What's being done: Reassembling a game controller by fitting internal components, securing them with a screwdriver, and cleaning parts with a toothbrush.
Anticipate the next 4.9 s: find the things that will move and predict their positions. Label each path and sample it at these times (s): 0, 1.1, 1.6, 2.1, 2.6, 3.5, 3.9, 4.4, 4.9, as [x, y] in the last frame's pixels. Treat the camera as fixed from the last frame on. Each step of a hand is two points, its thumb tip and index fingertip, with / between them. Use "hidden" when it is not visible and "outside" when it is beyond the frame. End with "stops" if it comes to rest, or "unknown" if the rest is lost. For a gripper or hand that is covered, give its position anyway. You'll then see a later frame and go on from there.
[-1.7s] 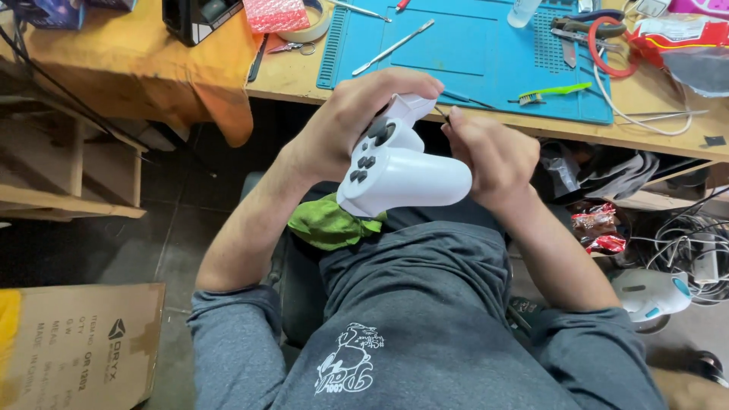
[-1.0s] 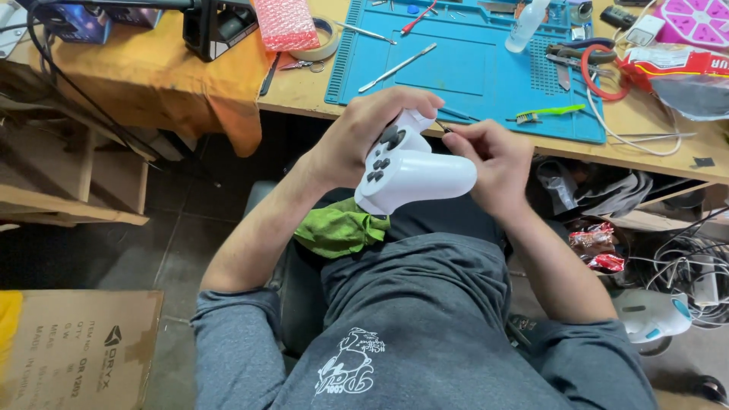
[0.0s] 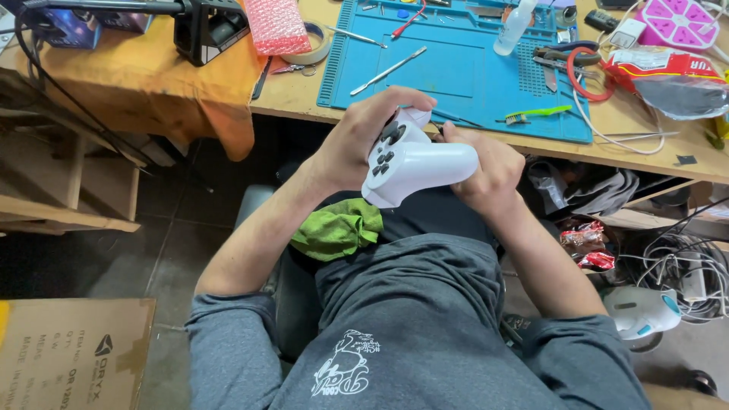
white game controller: [412, 158] [419, 161] [419, 160] [419, 168] [422, 179] [408, 143] [397, 145] [401, 142] [409, 157]
left hand: [427, 164]/[429, 102] [428, 166]/[427, 110] [427, 164]/[426, 112] [430, 169]/[427, 116] [421, 155]/[436, 123] [425, 158]/[420, 104] [419, 157]/[418, 110] [419, 154]/[417, 107] [420, 167]/[425, 110]
right hand: [439, 138]/[442, 123] [444, 139]/[442, 122] [443, 137]/[442, 119] [436, 140]/[447, 126] [433, 139]/[429, 142] [455, 133]/[465, 157] [456, 139]/[447, 151] [435, 149]/[446, 138] [446, 145]/[435, 132]

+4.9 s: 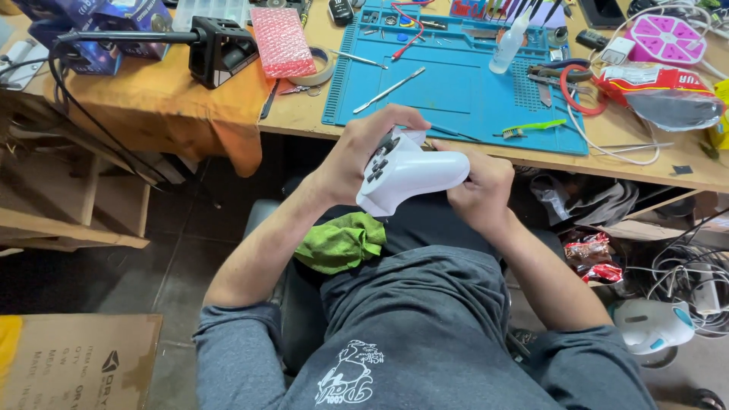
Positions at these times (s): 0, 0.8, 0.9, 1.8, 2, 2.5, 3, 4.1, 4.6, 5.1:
white game controller: [408, 170] [417, 169] [417, 170] [415, 166] [417, 167] [414, 171] [424, 170] [416, 163] stops
right hand: [444, 159]/[433, 146] [457, 161]/[465, 183] [440, 168]/[436, 165] [445, 163]/[453, 171] [436, 164]/[443, 161] [441, 167]/[432, 160] [444, 161]/[446, 174] [436, 159]/[443, 153] [437, 163]/[441, 162] [443, 155]/[459, 178]

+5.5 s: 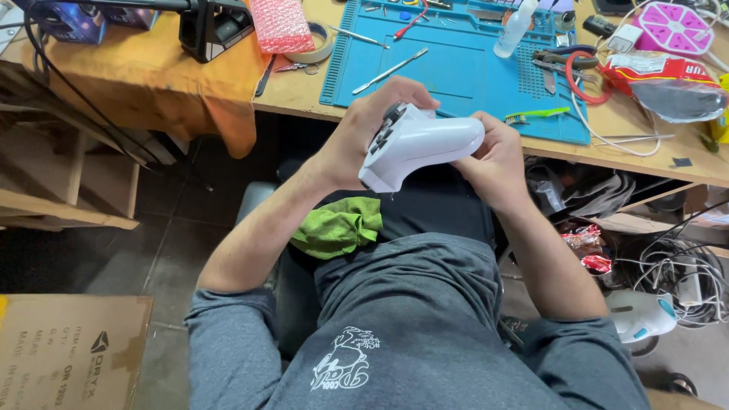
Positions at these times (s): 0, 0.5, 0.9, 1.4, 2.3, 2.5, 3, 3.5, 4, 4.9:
white game controller: [412, 142] [412, 157] [423, 153] [423, 147] [408, 111] [363, 57] [352, 73] [361, 76] [402, 116] [425, 163]
small black screwdriver: hidden hidden hidden hidden [428, 124] [467, 98] [451, 57] stops
blue-handled pry tool: [448, 114] [448, 114] [448, 114] [448, 114] [448, 114] [448, 114] [427, 110] [430, 95] [518, 117] [594, 236]
left hand: [426, 157]/[430, 100] [420, 169]/[428, 112] [422, 166]/[428, 112] [424, 166]/[428, 107] [402, 136]/[416, 103] [388, 104]/[395, 75] [374, 92]/[391, 77] [391, 103]/[400, 79] [422, 160]/[441, 113] [442, 213]/[480, 164]
right hand: [444, 144]/[456, 142] [438, 155]/[434, 145] [450, 151]/[460, 165] [453, 150]/[466, 164] [439, 129]/[438, 131] [471, 102]/[467, 91] [434, 119]/[442, 107] [460, 104]/[459, 97] [537, 138]/[548, 129] [572, 253]/[592, 247]

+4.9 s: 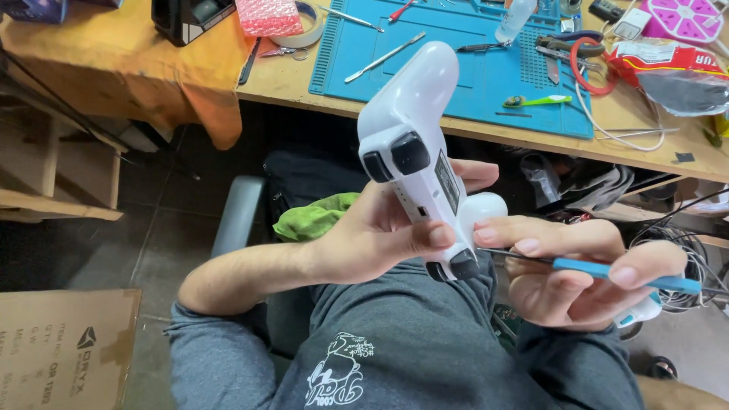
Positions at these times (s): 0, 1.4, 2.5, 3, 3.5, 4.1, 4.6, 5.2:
white game controller: [427, 173] [422, 192] [438, 192] [438, 188] stops
blue-handled pry tool: [624, 274] [611, 329] [634, 234] [642, 212] [641, 283] [628, 318] [623, 301] [625, 298]
left hand: [447, 235]/[486, 172] [455, 268]/[477, 209] [462, 267]/[464, 198] [462, 256]/[463, 193] [463, 253]/[465, 191] [461, 253]/[465, 188] [463, 251]/[464, 196] [465, 248]/[462, 196]
right hand: [587, 278]/[610, 273] [519, 296]/[602, 322] [566, 254]/[607, 240] [518, 254]/[596, 228] [563, 276]/[592, 277] [526, 293]/[590, 308] [521, 287]/[586, 295] [524, 283]/[581, 291]

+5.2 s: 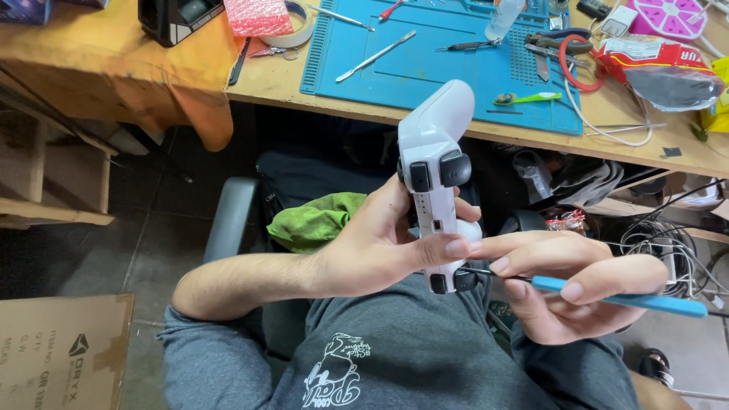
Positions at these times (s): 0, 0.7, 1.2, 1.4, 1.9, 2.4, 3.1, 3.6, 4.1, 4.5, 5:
white game controller: [437, 188] [438, 185] [436, 185] [435, 183] [435, 184] [437, 185] [432, 184] [421, 186] [426, 186] [429, 188] [435, 190]
blue-handled pry tool: [620, 296] [613, 283] [623, 309] [621, 308] [625, 303] [622, 302] [598, 293] [590, 296] [585, 275] [574, 258] [571, 252]
left hand: [460, 248]/[456, 195] [462, 243]/[458, 203] [461, 243]/[457, 199] [460, 242]/[452, 199] [460, 245]/[455, 196] [460, 244]/[454, 200] [466, 270]/[440, 177] [469, 272]/[437, 230] [467, 273]/[441, 200] [465, 277]/[439, 172] [468, 272]/[438, 171]
right hand: [519, 281]/[576, 288] [518, 276]/[571, 277] [520, 281]/[579, 296] [518, 282]/[579, 295] [525, 280]/[583, 293] [521, 282]/[580, 292] [507, 288]/[562, 285] [503, 291]/[560, 289] [502, 285]/[555, 270] [499, 275]/[546, 256] [498, 274]/[539, 251]

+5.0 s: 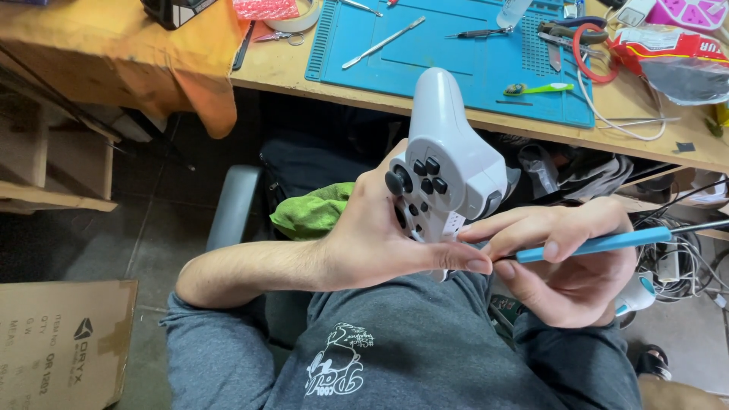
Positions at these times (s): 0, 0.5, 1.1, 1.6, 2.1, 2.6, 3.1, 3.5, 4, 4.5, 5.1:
white game controller: [445, 180] [446, 180] [445, 179] [444, 177] [441, 176] [409, 132] [416, 137] [424, 141] [441, 159] stops
blue-handled pry tool: [595, 245] [593, 243] [602, 240] [597, 236] [601, 224] [485, 49] [477, 71] stops
green toothbrush: [541, 88] [541, 88] [541, 88] [541, 88] [541, 88] [541, 88] [553, 93] [600, 64] [504, 227] [508, 219] [528, 212]
left hand: [478, 265]/[449, 160] [478, 265]/[452, 166] [478, 263]/[451, 158] [478, 265]/[455, 161] [479, 262]/[453, 165] [455, 178]/[431, 160] [459, 184]/[442, 170] [464, 193]/[449, 172] [474, 215]/[465, 165] [475, 216]/[460, 167] [462, 207]/[460, 200]
right hand: [508, 268]/[553, 245] [510, 267]/[553, 245] [515, 262]/[561, 243] [509, 254]/[558, 239] [515, 255]/[563, 231] [481, 87]/[481, 68] [532, 95]/[539, 90] [571, 57]/[559, 64] [497, 207]/[512, 197] [501, 201]/[514, 192] [519, 196]/[525, 189]

